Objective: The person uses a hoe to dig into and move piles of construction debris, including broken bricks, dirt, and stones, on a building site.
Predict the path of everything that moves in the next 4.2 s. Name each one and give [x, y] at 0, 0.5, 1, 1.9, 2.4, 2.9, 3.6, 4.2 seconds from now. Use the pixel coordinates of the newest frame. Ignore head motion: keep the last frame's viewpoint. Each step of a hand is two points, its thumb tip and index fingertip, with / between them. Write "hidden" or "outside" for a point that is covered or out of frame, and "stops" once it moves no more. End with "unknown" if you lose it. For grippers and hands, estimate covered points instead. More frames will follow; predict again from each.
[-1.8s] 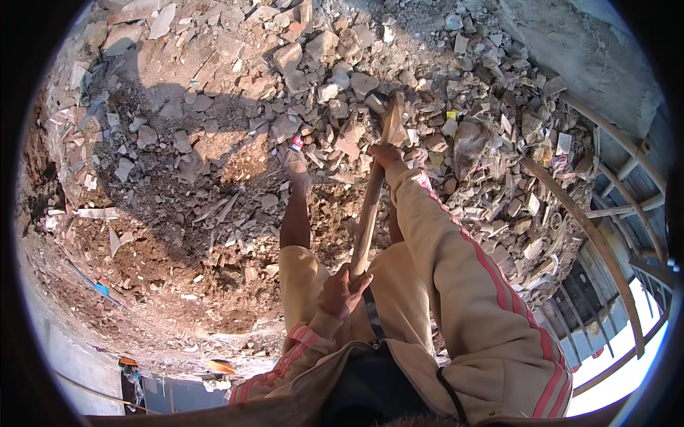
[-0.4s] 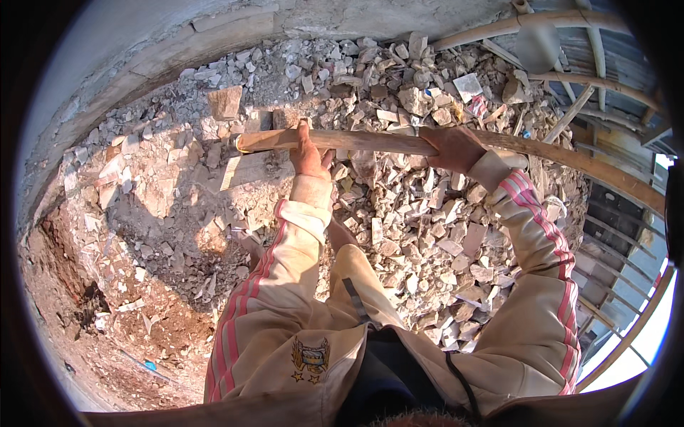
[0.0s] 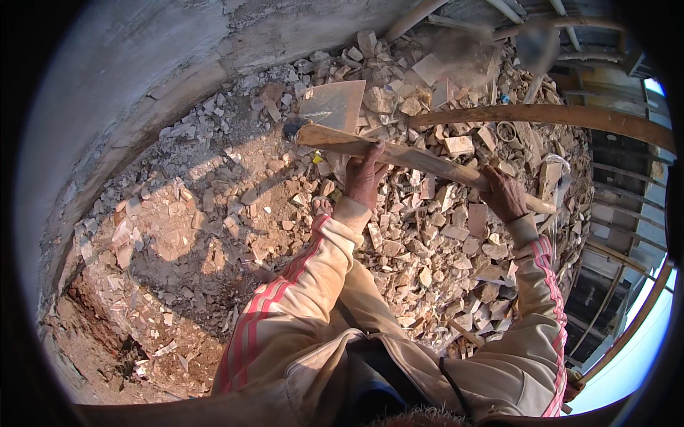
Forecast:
wooden-handled hoe with metal blade: [379, 151] [273, 211] [271, 198] [281, 205] [283, 202] [275, 183] [282, 184] [290, 202]
left hand: [375, 147]/[375, 145] [282, 237]/[290, 232] [295, 262]/[291, 260] [317, 299]/[314, 296] [313, 283]/[310, 281] [298, 258]/[295, 258] [303, 261]/[301, 260] [320, 286]/[318, 285]
right hand: [481, 192]/[482, 175] [285, 233]/[287, 228] [261, 185]/[267, 181] [272, 222]/[277, 217] [275, 202]/[281, 199] [266, 180]/[272, 177] [273, 183]/[279, 174] [277, 210]/[285, 205]

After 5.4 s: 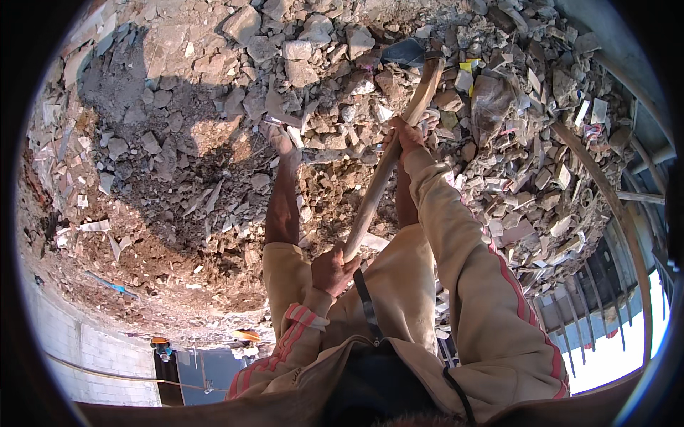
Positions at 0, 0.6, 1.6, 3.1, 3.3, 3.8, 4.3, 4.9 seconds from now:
wooden-handled hoe with metal blade: [404, 130] [363, 165] [335, 280] [408, 195] [472, 124] [384, 33] [390, 95] [363, 47]
left hand: [358, 259]/[345, 251] [350, 294]/[344, 288] [202, 164]/[247, 149] [413, 190]/[396, 172] [449, 211]/[442, 190] [348, 153]/[343, 148] [354, 244]/[345, 232] [362, 183]/[357, 181]
right hand: [390, 123]/[393, 128] [347, 154]/[352, 156] [385, 337]/[388, 291] [437, 262]/[439, 230] [468, 166]/[466, 148] [383, 8]/[395, 9] [372, 99]/[381, 92] [353, 27]/[367, 25]

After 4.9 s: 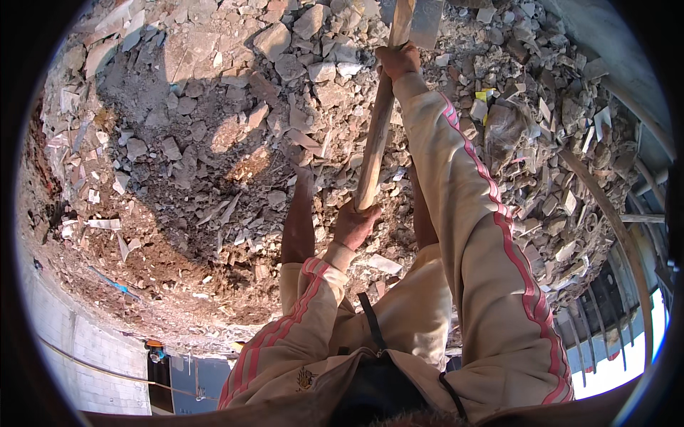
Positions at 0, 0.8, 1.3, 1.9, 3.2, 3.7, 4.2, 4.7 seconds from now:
wooden-handled hoe with metal blade: [389, 75] [402, 97] [386, 140] [378, 195] [584, 241] [512, 194] [388, 49] [355, 77]
left hand: [381, 207]/[376, 205] [376, 220]/[370, 212] [370, 280]/[364, 267] [394, 317]/[390, 303] [362, 230]/[348, 231] [467, 291]/[459, 282] [365, 179]/[360, 173] [356, 207]/[356, 206]
right hand: [380, 54]/[392, 52] [391, 72]/[397, 74] [373, 113]/[376, 119] [362, 178]/[371, 173] [567, 291]/[575, 283] [508, 249]/[503, 238] [372, 30]/[387, 35] [342, 45]/[357, 42]

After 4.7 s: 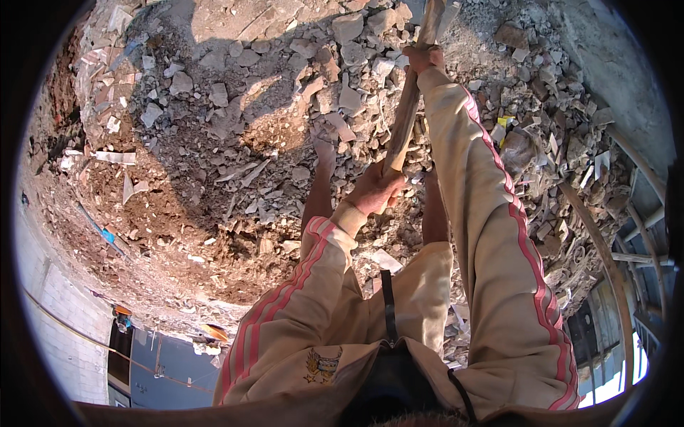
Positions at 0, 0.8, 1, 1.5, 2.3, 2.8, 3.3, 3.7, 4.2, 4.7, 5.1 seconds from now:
wooden-handled hoe with metal blade: [416, 75] [396, 162] [412, 165] [511, 182] [546, 245] [520, 194] [581, 212] [576, 79] outside outside [297, 100]
left hand: [404, 178]/[402, 178] [401, 278]/[394, 277] [440, 278]/[431, 273] [367, 218]/[360, 217] [412, 205]/[396, 207] [273, 246]/[269, 246] [194, 248]/[198, 250] [176, 256]/[183, 260] [397, 247]/[394, 249] [469, 208]/[466, 211] [440, 257]/[449, 248]
right hand: [402, 49]/[414, 50] [381, 163]/[391, 156] [389, 156]/[395, 154] [511, 230]/[512, 203] [531, 292]/[536, 283] [513, 271]/[521, 256] [568, 254]/[569, 252] [593, 140]/[594, 135] unknown

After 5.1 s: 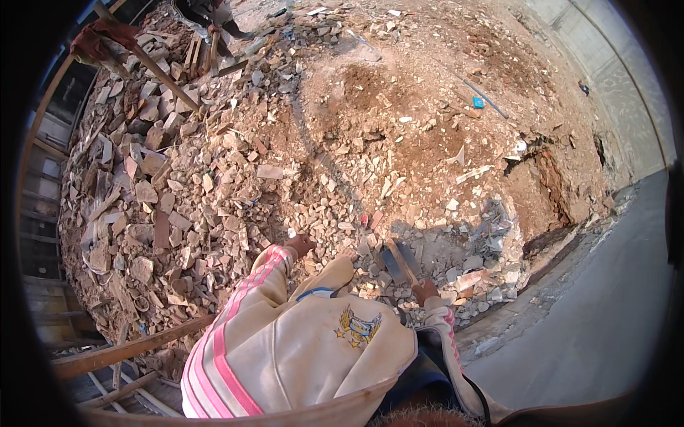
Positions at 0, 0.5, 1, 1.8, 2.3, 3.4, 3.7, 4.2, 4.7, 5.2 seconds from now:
wooden-handled hoe with metal blade: [403, 265] [402, 267] [405, 281] [408, 285] [398, 285] [401, 280] [409, 269] [388, 270] [391, 273] [394, 276]
left hand: [316, 245]/[308, 247] [296, 265]/[293, 270] [298, 341]/[294, 345] [318, 363]/[318, 367] [290, 353]/[292, 357] [263, 341]/[267, 344] [307, 356]/[309, 359] [314, 364]/[316, 367] [323, 365]/[325, 367] [324, 371]/[327, 374]
right hand: [415, 286]/[421, 287] [417, 275]/[426, 274] [414, 299]/[424, 288] [426, 293]/[433, 287] [420, 299]/[426, 295] [429, 294]/[434, 292] [433, 266]/[442, 270] [426, 276]/[436, 261] [433, 266]/[443, 257] [430, 266]/[437, 262]

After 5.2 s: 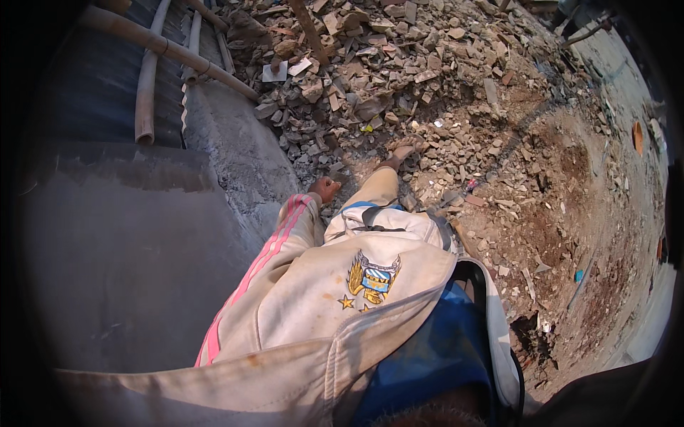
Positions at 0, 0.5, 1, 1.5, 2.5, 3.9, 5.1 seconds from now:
wooden-handled hoe with metal blade: [457, 231] [455, 228] [465, 242] [463, 241] [465, 243] [461, 238] [464, 223]
left hand: [338, 186]/[332, 191] [349, 177]/[343, 181] [345, 187]/[337, 190] [354, 178]/[346, 178] [355, 185]/[348, 188] [348, 168]/[341, 170] [368, 127]/[365, 126]

